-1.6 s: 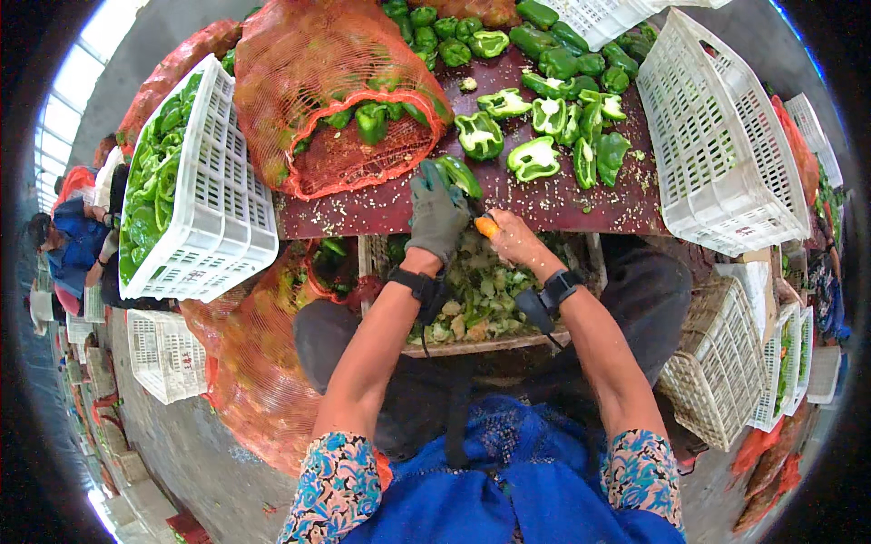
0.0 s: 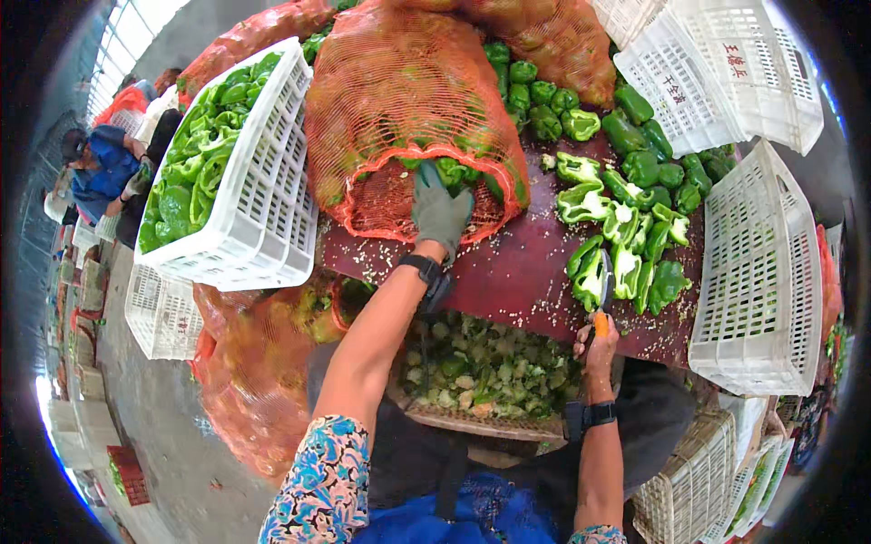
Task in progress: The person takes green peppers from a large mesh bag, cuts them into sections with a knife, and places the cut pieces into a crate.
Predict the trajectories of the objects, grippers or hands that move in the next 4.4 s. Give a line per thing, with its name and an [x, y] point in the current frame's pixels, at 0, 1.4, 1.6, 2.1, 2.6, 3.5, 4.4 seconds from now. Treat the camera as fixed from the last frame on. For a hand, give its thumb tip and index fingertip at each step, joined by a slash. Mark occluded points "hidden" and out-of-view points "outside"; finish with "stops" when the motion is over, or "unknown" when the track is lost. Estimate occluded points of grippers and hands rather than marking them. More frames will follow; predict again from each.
curved knife with orange handle: [603, 296] [561, 313] [559, 316] [542, 321] [548, 303] [603, 286] [624, 286]
green bell pepper: [448, 171] [544, 294] [548, 291] [548, 290] [524, 285] [598, 236] [595, 251]
left hand: [458, 186]/[432, 168] [531, 291]/[523, 272] [531, 289]/[524, 270] [551, 298]/[524, 260] [510, 279]/[505, 263] [594, 263]/[592, 234] [489, 163]/[473, 127]
right hand: [600, 314]/[590, 318] [558, 324]/[572, 319] [556, 328]/[573, 323] [537, 338]/[549, 327] [548, 322]/[543, 326] [598, 307]/[603, 294] [617, 300]/[610, 305]

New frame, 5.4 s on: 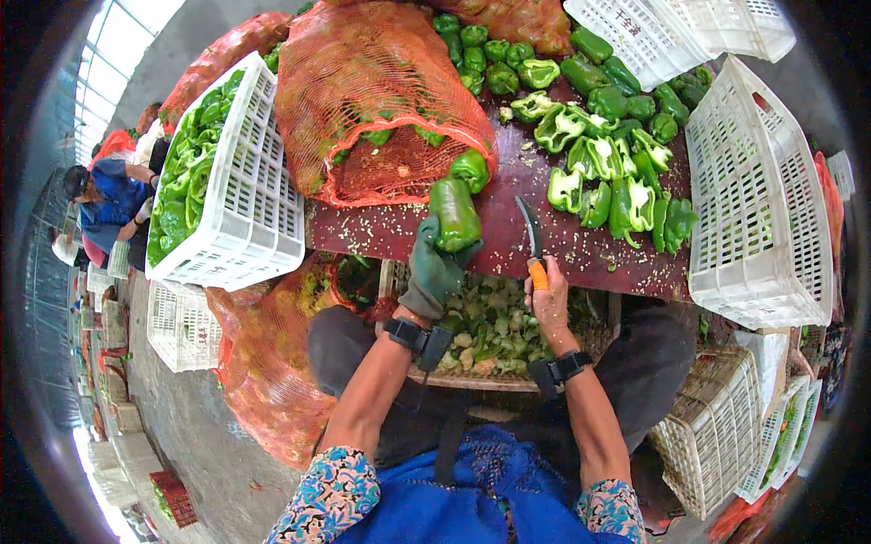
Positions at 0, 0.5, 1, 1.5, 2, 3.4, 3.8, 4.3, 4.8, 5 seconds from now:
curved knife with orange handle: [533, 245] [544, 242] [591, 243] [576, 250] [557, 253] [570, 252] [561, 247] [563, 223] [548, 282] [556, 274]
large green bell pepper: [455, 215] [483, 241] [540, 63] [555, 53] stops
green bell pepper: [470, 170] [470, 170] [469, 174] [469, 177] [413, 196] [539, 223] [541, 223] stops
left hand: [430, 220]/[448, 207] [458, 245]/[490, 234] [481, 74]/[518, 68] [464, 165]/[449, 163] [397, 199]/[426, 189] [522, 224]/[520, 212] [528, 227]/[531, 214] [531, 229]/[527, 210] [554, 244]/[535, 209] [540, 239]/[520, 204]
right hand: [536, 272]/[532, 263] [544, 262]/[539, 265] [589, 262]/[582, 266] [575, 274]/[566, 267] [556, 267]/[551, 271] [561, 279]/[571, 264] [557, 274]/[566, 254] [562, 234]/[572, 235] [545, 287]/[560, 289] [556, 284]/[559, 284]

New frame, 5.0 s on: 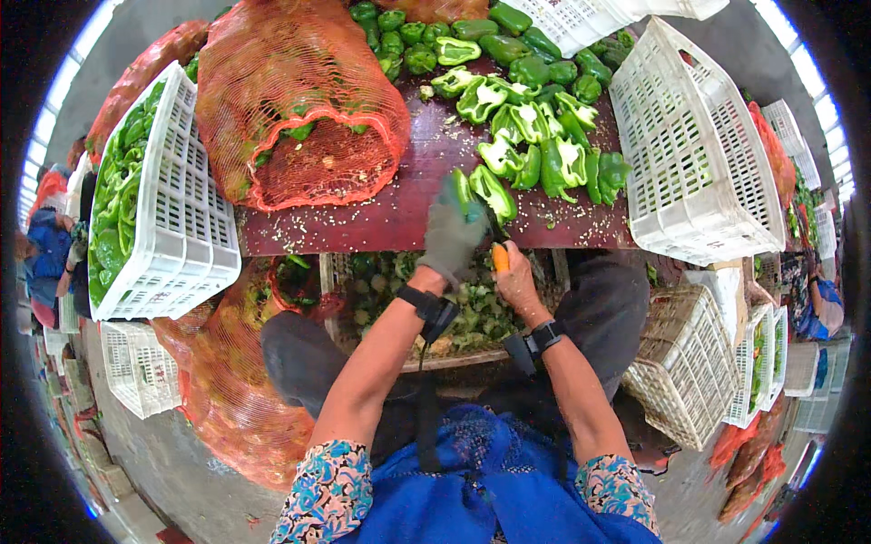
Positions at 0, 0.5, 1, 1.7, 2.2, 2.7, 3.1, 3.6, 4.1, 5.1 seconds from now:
curved knife with orange handle: [495, 241] [500, 230] [565, 208] [575, 207] [574, 209] [569, 202] [493, 215] [437, 214] [422, 210] [426, 223]
green bell pepper: [479, 194] [464, 193] [549, 169] [534, 177] stops
green bell pepper: hidden hidden hidden hidden hidden [312, 190] [398, 200] [407, 196] [399, 200] [389, 199]
left hand: [475, 208]/[450, 177] [440, 196]/[427, 177] [538, 177]/[524, 150] [333, 153]/[318, 149] [321, 130]/[313, 120] [307, 183]/[308, 180] [378, 191]/[380, 194] [384, 190]/[375, 197] [380, 201]/[371, 205] [378, 210]/[358, 190]
right hand: [497, 250]/[501, 250] [505, 252]/[505, 244] [558, 232]/[552, 223] [576, 223]/[563, 222] [573, 225]/[563, 224] [569, 218]/[556, 220] [498, 230]/[491, 234] [444, 238]/[443, 229] [428, 233]/[437, 218] [432, 240]/[431, 246]

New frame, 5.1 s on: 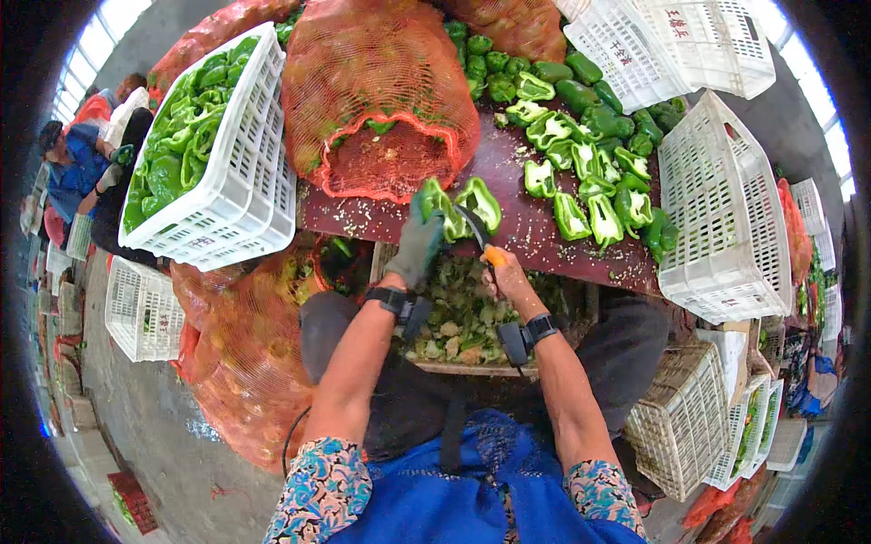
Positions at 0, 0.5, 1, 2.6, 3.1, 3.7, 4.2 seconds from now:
curved knife with orange handle: [482, 238] [480, 239] [503, 200] [571, 217] [569, 222] [560, 212] [505, 229]
green bell pepper: [452, 208] [415, 211] [468, 204] [577, 172] stops
green bell pepper: hidden hidden hidden hidden [342, 120] [381, 149] [478, 207]
left hand: [444, 215]/[426, 193] [406, 207]/[408, 201] [469, 206]/[448, 187] [325, 113]/[299, 123] [328, 113]/[312, 121] [362, 149]/[378, 145] [471, 208]/[460, 193]
right hand: [485, 254]/[481, 259] [484, 257]/[485, 262] [492, 213]/[513, 208] [563, 237]/[570, 235] [560, 242]/[570, 237] [557, 236]/[559, 229] [507, 245]/[507, 246]

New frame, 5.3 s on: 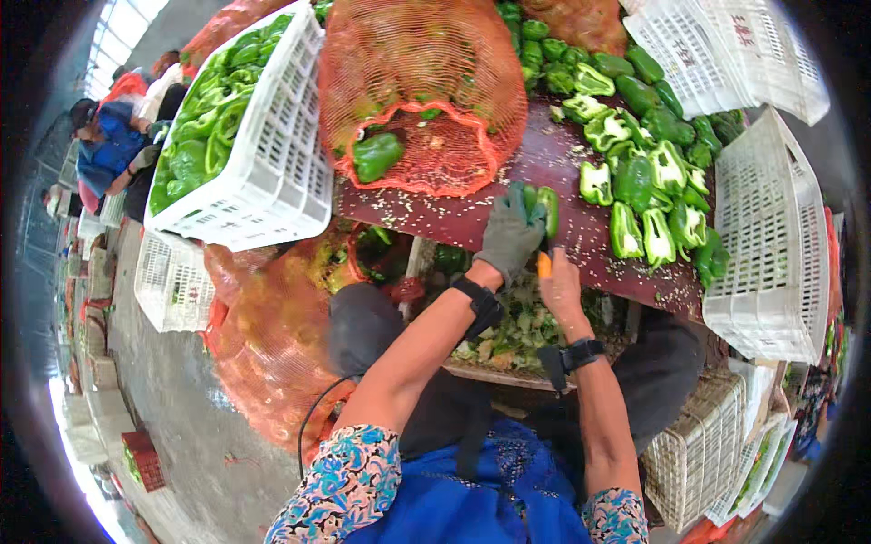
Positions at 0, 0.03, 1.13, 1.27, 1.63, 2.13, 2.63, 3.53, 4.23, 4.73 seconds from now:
curved knife with orange handle: [544, 248] [546, 246] [597, 215] [598, 214] [598, 213] [558, 246] [549, 246] [527, 271] [578, 230] [568, 205]
green bell pepper: [540, 211] [541, 211] hidden hidden hidden [598, 228] stops
green bell pepper: [377, 155] [377, 155] [379, 149] [378, 144] [382, 140] [524, 216] [523, 221] [523, 217] [509, 212] [536, 208]
left hand: [544, 216]/[519, 187] [542, 214]/[518, 186] [404, 161]/[380, 134] [400, 161]/[374, 135] [421, 147]/[384, 137] [530, 218]/[519, 205] [523, 222]/[495, 204] [533, 230]/[501, 193] [507, 210]/[486, 186] [530, 207]/[518, 191]
right hand: [540, 260]/[550, 256] [543, 258]/[550, 256] [598, 235]/[592, 235] [598, 233]/[596, 231] [604, 232]/[596, 233] [562, 259]/[556, 262] [543, 265]/[552, 259] [525, 284]/[540, 261] [566, 244]/[583, 244] [559, 220]/[574, 217]

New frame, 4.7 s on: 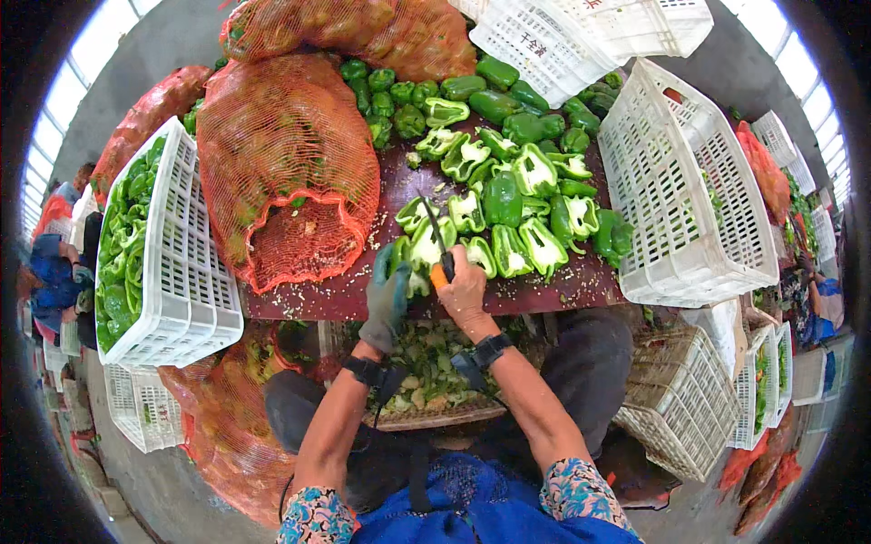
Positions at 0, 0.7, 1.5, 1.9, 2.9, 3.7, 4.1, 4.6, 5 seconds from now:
curved knife with orange handle: [440, 248] [539, 234] [515, 243] [491, 249] [433, 297] [430, 304] [440, 276] [452, 251] [459, 241]
green bell pepper: [415, 258] [531, 171] stops
green bell pepper: hidden hidden [307, 192] [349, 259] [414, 275] [414, 257] [376, 276] [428, 226] [432, 212]
left hand: [406, 262]/[395, 248] [320, 230]/[324, 229] [305, 185]/[295, 187] [338, 239]/[358, 247] [402, 267]/[389, 270] [422, 263]/[412, 251] [368, 275]/[373, 261] [425, 233]/[420, 223] [407, 215]/[391, 203]
right hand: [436, 265]/[449, 257] [530, 251]/[533, 249] [511, 263]/[520, 249] [487, 271]/[486, 267] [430, 314]/[446, 306] [428, 311]/[436, 297] [444, 293]/[441, 300] [457, 274]/[460, 255] [461, 259]/[457, 257]

